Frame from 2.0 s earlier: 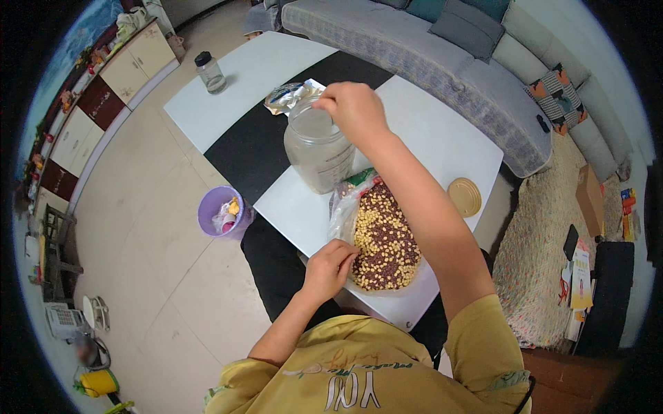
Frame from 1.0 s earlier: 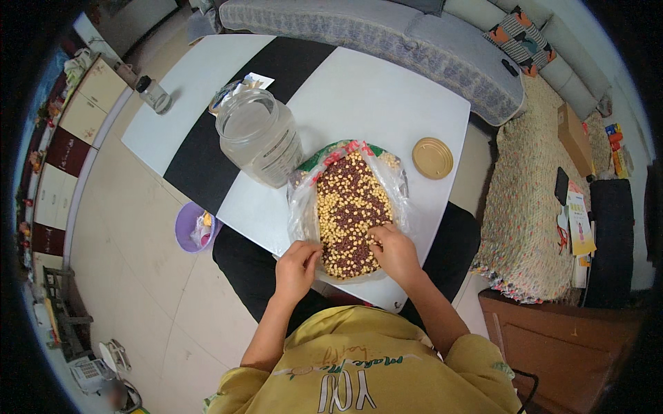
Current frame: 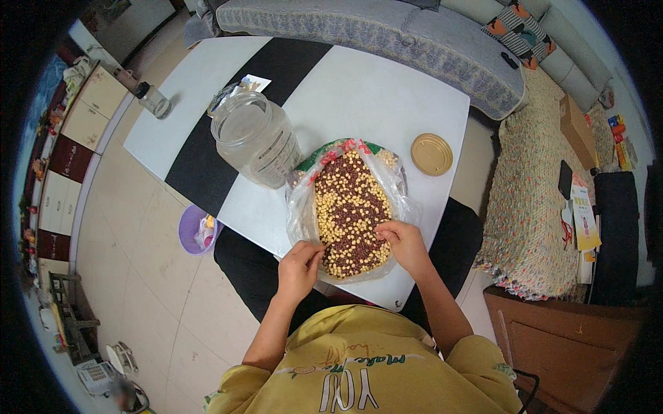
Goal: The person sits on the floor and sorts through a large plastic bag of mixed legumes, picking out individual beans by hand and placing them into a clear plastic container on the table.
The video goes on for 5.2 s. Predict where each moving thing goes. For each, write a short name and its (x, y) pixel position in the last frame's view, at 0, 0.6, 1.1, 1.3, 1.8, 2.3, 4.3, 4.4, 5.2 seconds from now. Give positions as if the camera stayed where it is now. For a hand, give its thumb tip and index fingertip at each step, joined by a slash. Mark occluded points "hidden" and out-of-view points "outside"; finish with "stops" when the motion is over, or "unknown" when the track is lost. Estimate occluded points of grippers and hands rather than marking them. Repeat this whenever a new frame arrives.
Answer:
small bean: (377, 231) (373, 241) (269, 121) (249, 110) hidden hidden hidden hidden hidden
small bean: hidden hidden hidden hidden hidden hidden (346, 235) (345, 235) (154, 226)
left hand: (320, 254)/(321, 249) (322, 255)/(323, 248) (337, 261)/(337, 256) (332, 260)/(332, 256) (328, 256)/(331, 248) (340, 261)/(339, 250) (345, 239)/(344, 237) (344, 239)/(343, 237) (154, 224)/(154, 225)
right hand: (381, 234)/(377, 228) (375, 241)/(377, 236) (274, 125)/(273, 119) (249, 109)/(248, 103) (368, 176)/(367, 175) (371, 251)/(371, 236) (377, 234)/(377, 231) (378, 234)/(378, 230) (388, 232)/(390, 227)

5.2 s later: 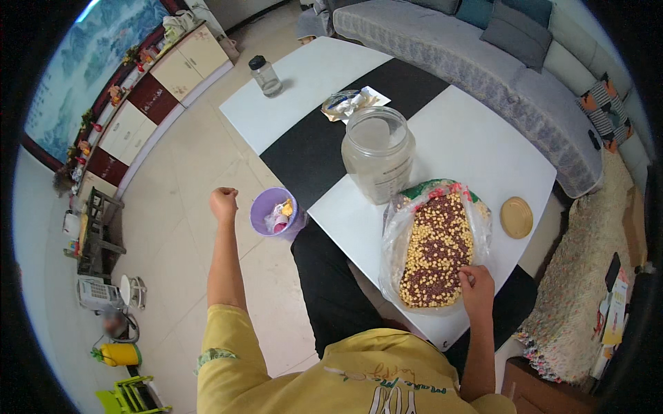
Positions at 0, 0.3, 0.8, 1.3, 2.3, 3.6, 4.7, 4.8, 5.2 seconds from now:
left hand: (237, 191)/(236, 192) (327, 221)/(329, 219) (426, 280)/(428, 270) (404, 276)/(408, 263) (402, 275)/(407, 264) (405, 274)/(411, 265) (415, 268)/(422, 250) (407, 267)/(413, 250) (435, 268)/(433, 256)
right hand: (462, 276)/(464, 273) (460, 276)/(463, 269) (456, 283)/(462, 268) (446, 270)/(447, 260) (444, 273)/(444, 264) (472, 194)/(471, 187) (455, 287)/(460, 272) (456, 291)/(462, 275) (448, 297)/(456, 280)

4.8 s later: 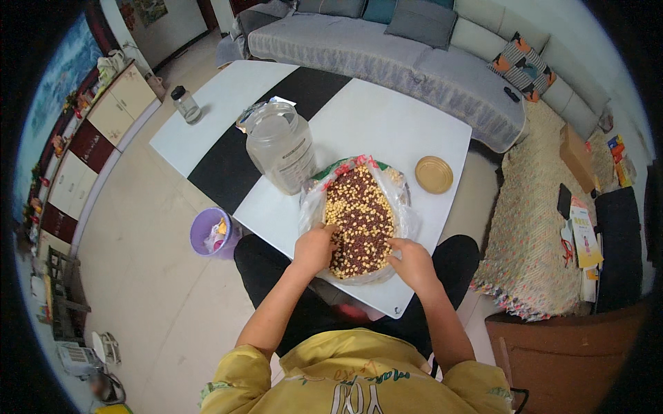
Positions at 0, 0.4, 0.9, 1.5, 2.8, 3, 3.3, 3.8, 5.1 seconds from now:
left hand: (334, 248)/(335, 230) (360, 241)/(356, 231) (337, 253)/(345, 246) (334, 253)/(336, 244) (353, 244)/(353, 241) (338, 235)/(339, 234) (342, 230)/(342, 224) (349, 246)/(349, 233) (345, 259)/(346, 246)
right hand: (389, 258)/(390, 241) (383, 266)/(386, 248) (386, 265)/(389, 251) (388, 264)/(390, 252) (383, 260)/(384, 251) (382, 260)/(383, 253) (381, 261)/(383, 254) (383, 261)/(384, 252) (382, 263)/(379, 249)

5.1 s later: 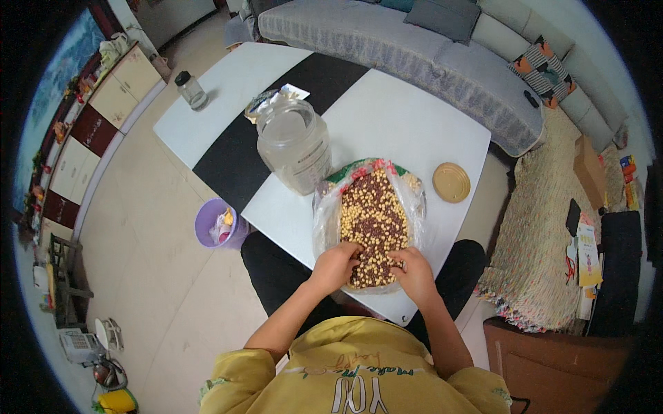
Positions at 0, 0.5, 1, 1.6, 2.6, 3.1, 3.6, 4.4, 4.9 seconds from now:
left hand: (356, 264)/(358, 251) (354, 265)/(351, 260) (271, 127)/(269, 123) (352, 257)/(357, 245) (350, 262)/(358, 253) (355, 267)/(362, 261) (356, 266)/(361, 258) (385, 243)/(389, 236) (372, 239)/(372, 236)
right hand: (393, 270)/(391, 256) (388, 271)/(391, 260) (383, 261)/(384, 257) (396, 267)/(397, 253) (393, 258)/(395, 250) (392, 240)/(394, 233) (392, 239)/(394, 235) (389, 243)/(391, 240) (390, 241)/(386, 240)

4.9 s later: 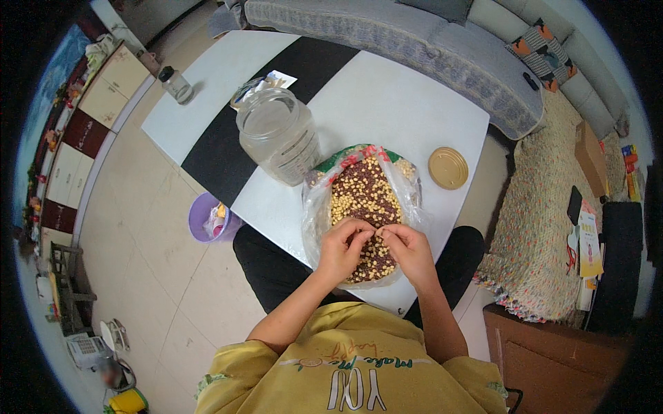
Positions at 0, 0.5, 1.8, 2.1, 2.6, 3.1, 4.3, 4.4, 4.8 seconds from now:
small bean: (376, 231) (181, 204) hidden hidden hidden hidden hidden hidden hidden
left hand: (365, 231)/(366, 228) (177, 203)/(182, 211) (317, 246)/(323, 235) (330, 253)/(331, 247) (345, 233)/(343, 226) (345, 230)/(348, 226) (247, 96)/(247, 91) (249, 99)/(248, 96) (337, 213)/(342, 202)
right hand: (384, 233)/(380, 231) (391, 233)/(396, 236) (393, 260)/(395, 247) (391, 259)/(393, 248) (391, 258)/(392, 251) (394, 252)/(395, 245) (391, 249)/(396, 249) (392, 250)/(396, 247) (385, 255)/(385, 253)

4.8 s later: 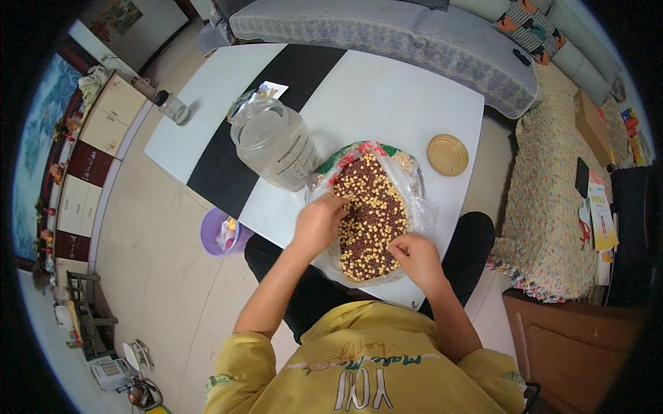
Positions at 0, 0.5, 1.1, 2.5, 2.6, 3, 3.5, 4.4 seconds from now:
small bean: hidden hidden hidden hidden hidden hidden (354, 243) (238, 109)
left hand: (340, 212)/(343, 202) (370, 244)/(361, 238) (358, 253)/(363, 243) (355, 260)/(357, 252) (353, 260)/(356, 251) (359, 266)/(361, 258) (343, 250)/(349, 242) (235, 114)/(233, 112)
right hand: (393, 249)/(393, 247) (391, 257)/(394, 253) (399, 261)/(400, 255) (401, 264)/(401, 256) (401, 264)/(401, 256) (397, 268)/(402, 257) (397, 262)/(399, 258) (397, 263)/(397, 257)

